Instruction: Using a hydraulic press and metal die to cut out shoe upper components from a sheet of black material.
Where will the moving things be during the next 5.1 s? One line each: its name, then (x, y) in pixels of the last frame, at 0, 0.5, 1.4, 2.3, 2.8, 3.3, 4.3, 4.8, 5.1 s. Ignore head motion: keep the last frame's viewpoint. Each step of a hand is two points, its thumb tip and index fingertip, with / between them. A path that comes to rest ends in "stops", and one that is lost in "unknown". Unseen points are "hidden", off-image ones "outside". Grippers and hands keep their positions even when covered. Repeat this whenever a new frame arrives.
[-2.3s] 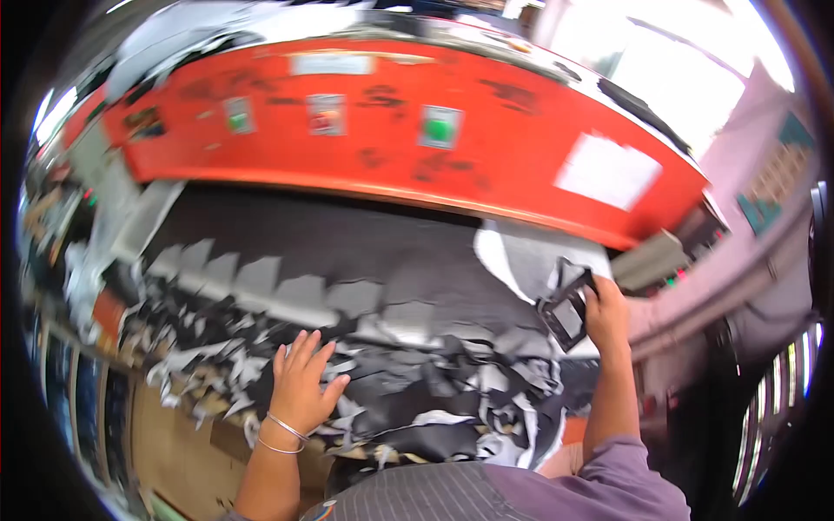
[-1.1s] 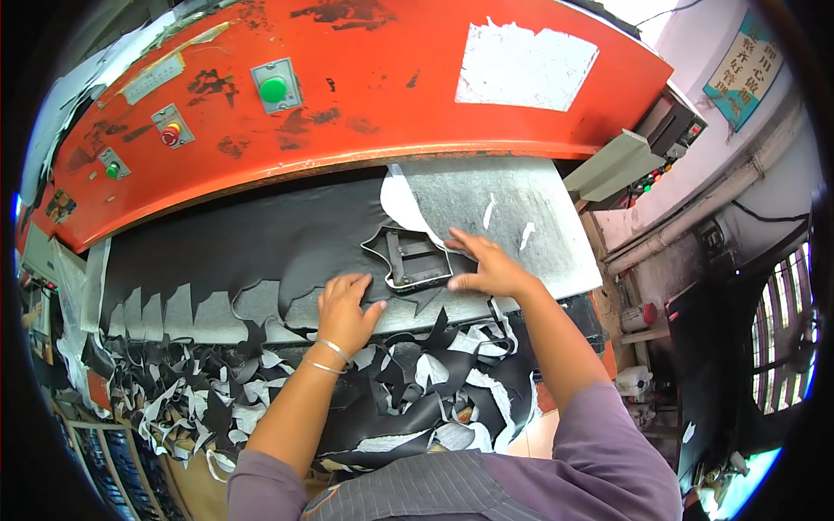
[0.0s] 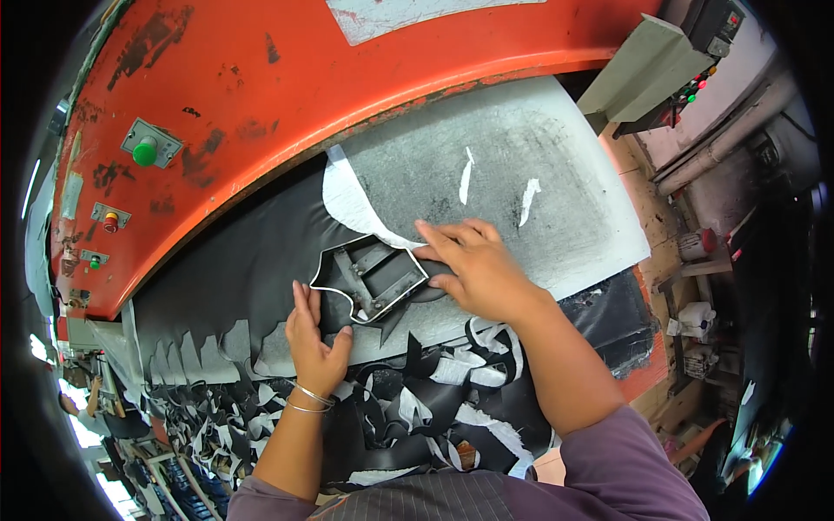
metal cutting die: (370, 277) (373, 290) (380, 287) (417, 270) (409, 267) (389, 273) (393, 278) (373, 323) (373, 323)
left hand: (344, 333)/(294, 284) (345, 357)/(289, 307) (364, 332)/(310, 284) (392, 310)/(353, 265) (383, 313)/(343, 265) (389, 299)/(352, 264) (385, 310)/(354, 278) (211, 312)/(192, 300) (134, 348)/(125, 369)
right hand: (436, 283)/(422, 226) (440, 309)/(426, 237) (448, 290)/(432, 244) (463, 275)/(456, 275) (471, 250)/(470, 225) (453, 251)/(443, 214) (460, 280)/(459, 229) (497, 269)/(521, 220) (217, 339)/(222, 302)

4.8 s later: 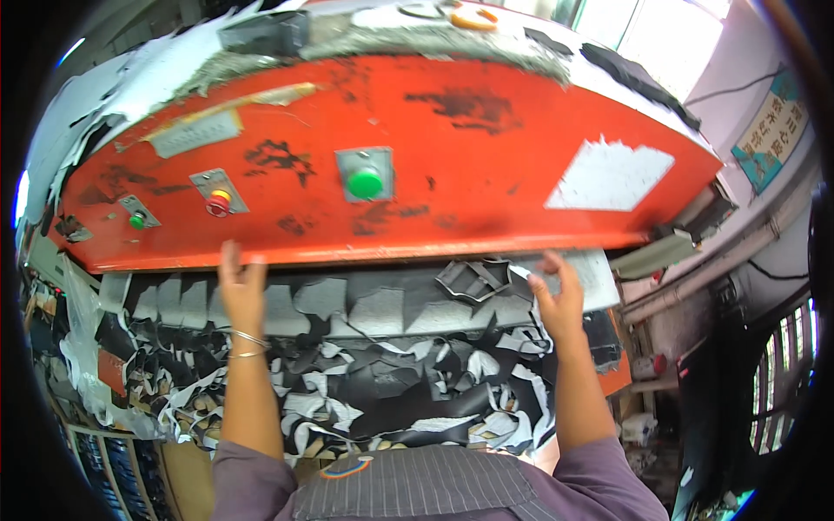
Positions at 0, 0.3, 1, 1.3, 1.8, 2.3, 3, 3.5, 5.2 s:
metal cutting die: (473, 280) (473, 280) (473, 280) (473, 280) (476, 332) (495, 412) (417, 307) (428, 301) (435, 303)
sliding press table with cutting board: (371, 323) (371, 323) (365, 317) (364, 315) (401, 374) stops
cut black shoe piece: hidden hidden hidden hidden hidden (475, 388) (395, 419) stops
left hand: (256, 258)/(230, 242) (125, 259)/(101, 276) (344, 425)/(338, 422) (346, 437)/(340, 436) (437, 378)/(428, 339) (500, 405)/(486, 356) (421, 389)/(406, 358) (414, 363)/(388, 323) (422, 364)/(396, 325)
right hand: (527, 282)/(547, 253) (341, 250)/(374, 219) (453, 433)/(451, 402) (473, 444)/(467, 411) (503, 361)/(506, 352) (508, 419)/(511, 413) (403, 285)/(421, 268) (452, 315)/(448, 291) (462, 299)/(473, 281)

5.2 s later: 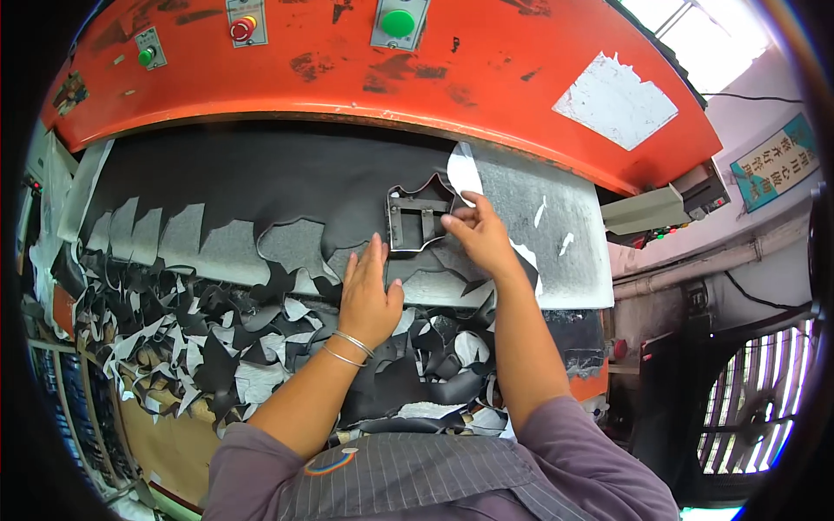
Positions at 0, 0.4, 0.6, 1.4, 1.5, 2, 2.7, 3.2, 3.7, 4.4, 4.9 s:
metal cutting die: (421, 215) (414, 214) (413, 213) (394, 203) (393, 203) (391, 209) (408, 237) (420, 208) (411, 212) (401, 206) (401, 206)
left hand: (393, 285)/(372, 235) (388, 286)/(373, 237) (366, 240)/(352, 191) (330, 224)/(329, 177) (328, 224)/(325, 177) (326, 225)/(324, 182) (334, 228)/(309, 181) (363, 231)/(353, 182) (354, 234)/(348, 182) (359, 281)/(341, 216) (365, 292)/(340, 232)
right hand: (446, 221)/(459, 206) (445, 235)/(440, 201) (440, 238)/(438, 197) (419, 230)/(419, 202) (418, 230)/(418, 201) (417, 236)/(416, 208) (391, 218)/(384, 218) (448, 204)/(453, 209) (436, 235)/(439, 193) (423, 226)/(424, 187) (425, 228)/(426, 187)

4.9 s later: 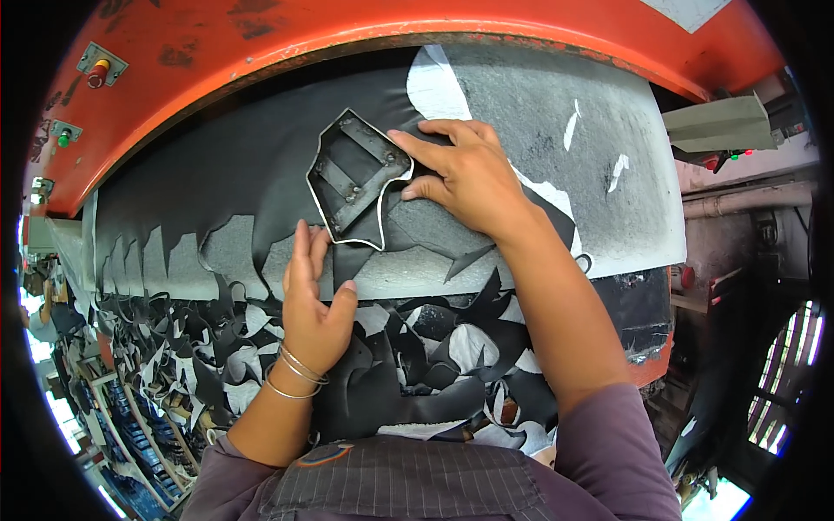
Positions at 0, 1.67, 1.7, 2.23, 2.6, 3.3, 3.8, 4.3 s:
metal cutting die: (358, 178) hidden hidden (377, 203) (401, 243) (513, 363) (337, 240) (345, 236)
sliding press table with cutting board: (365, 289) (272, 247) (275, 250) (310, 233) (309, 313) stops
large black material sheet: (241, 163) hidden hidden (240, 202) (217, 221) stops
cut shoe piece with white backing: hidden hidden hidden hidden hidden (463, 329) (455, 350) (405, 378)
left hand: (345, 289)/(301, 225) (203, 352)/(202, 334) (248, 384)/(247, 366) (339, 416)/(327, 401) (331, 359)/(340, 332) (471, 374)/(475, 342) (447, 348)/(451, 336) (378, 394)/(369, 365)
right hand: (410, 192)/(398, 139) (372, 389)/(399, 344) (388, 414)/(405, 366) (411, 429)/(416, 397) (381, 311)/(390, 258) (506, 390)/(514, 345) (384, 256)/(372, 263) (385, 283)/(393, 183)

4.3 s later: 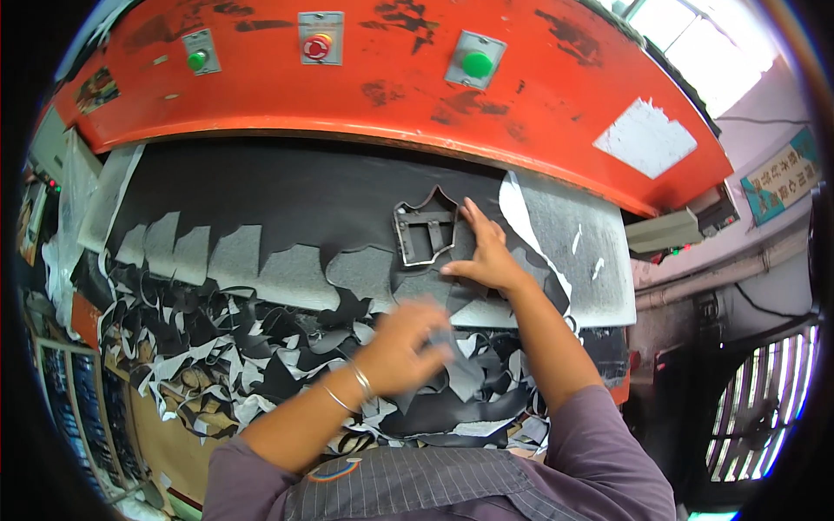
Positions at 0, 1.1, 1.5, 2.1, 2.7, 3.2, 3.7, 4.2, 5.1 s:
metal cutting die: (426, 229) (409, 212) (414, 221) (417, 275) (417, 275) (417, 275) (420, 199) (476, 283) (471, 174)
sliding press table with cutting board: (352, 300) (352, 300) (352, 300) (352, 300) (319, 268) (332, 279) (354, 309) stops
large black material sheet: (306, 195) (306, 195) (306, 195) (306, 195) (290, 213) (273, 232) (306, 174) stops
cut black shoe piece: hidden hidden hidden hidden hidden hidden hidden (430, 326) (406, 360)
left hand: (441, 352)/(439, 323) (361, 273)/(347, 221) (374, 280)/(360, 230) (126, 182)/(144, 172) (349, 426)/(338, 426) (338, 450)/(336, 437) (393, 238)/(391, 227) (424, 336)/(418, 335) (427, 214)/(426, 167)
right hand: (444, 273)/(466, 202) (425, 250)/(451, 186) (430, 259)/(453, 195) (473, 211)/(507, 178) (398, 451)/(413, 427) (385, 426)/(407, 392) (415, 243)/(428, 232) (484, 306)/(478, 297) (475, 208)/(499, 185)

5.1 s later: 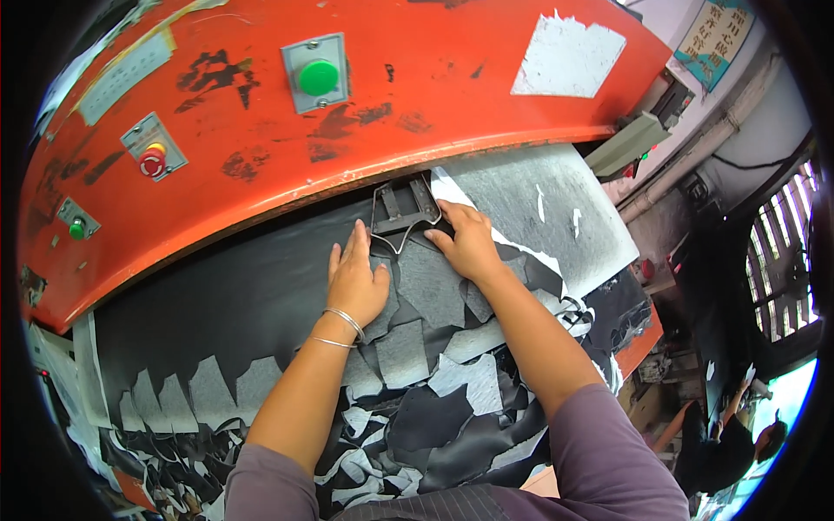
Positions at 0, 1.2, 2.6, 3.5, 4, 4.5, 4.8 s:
metal cutting die: (404, 212) (413, 239) (413, 239) (475, 363) (349, 378) (345, 297) (341, 246)
sliding press table with cutting board: (378, 367) (378, 367) (341, 380) (319, 413) stops
large black material sheet: (248, 297) (248, 297) (231, 348) (223, 313) stops
cut shoe piece with white backing: hidden hidden hidden (459, 341) (395, 405) (440, 455) (445, 431)
left hand: (381, 268)/(357, 220) (307, 279)/(294, 253) outside/(395, 506) (477, 370)/(462, 323) (368, 397)/(390, 388) (436, 496)/(429, 494) (352, 347)/(318, 312)
right hand: (429, 235)/(443, 197) (451, 239)/(469, 205) (452, 410)/(445, 385) (484, 373)/(474, 364) (397, 386)/(390, 385) (381, 324)/(375, 325) (366, 276)/(357, 276)

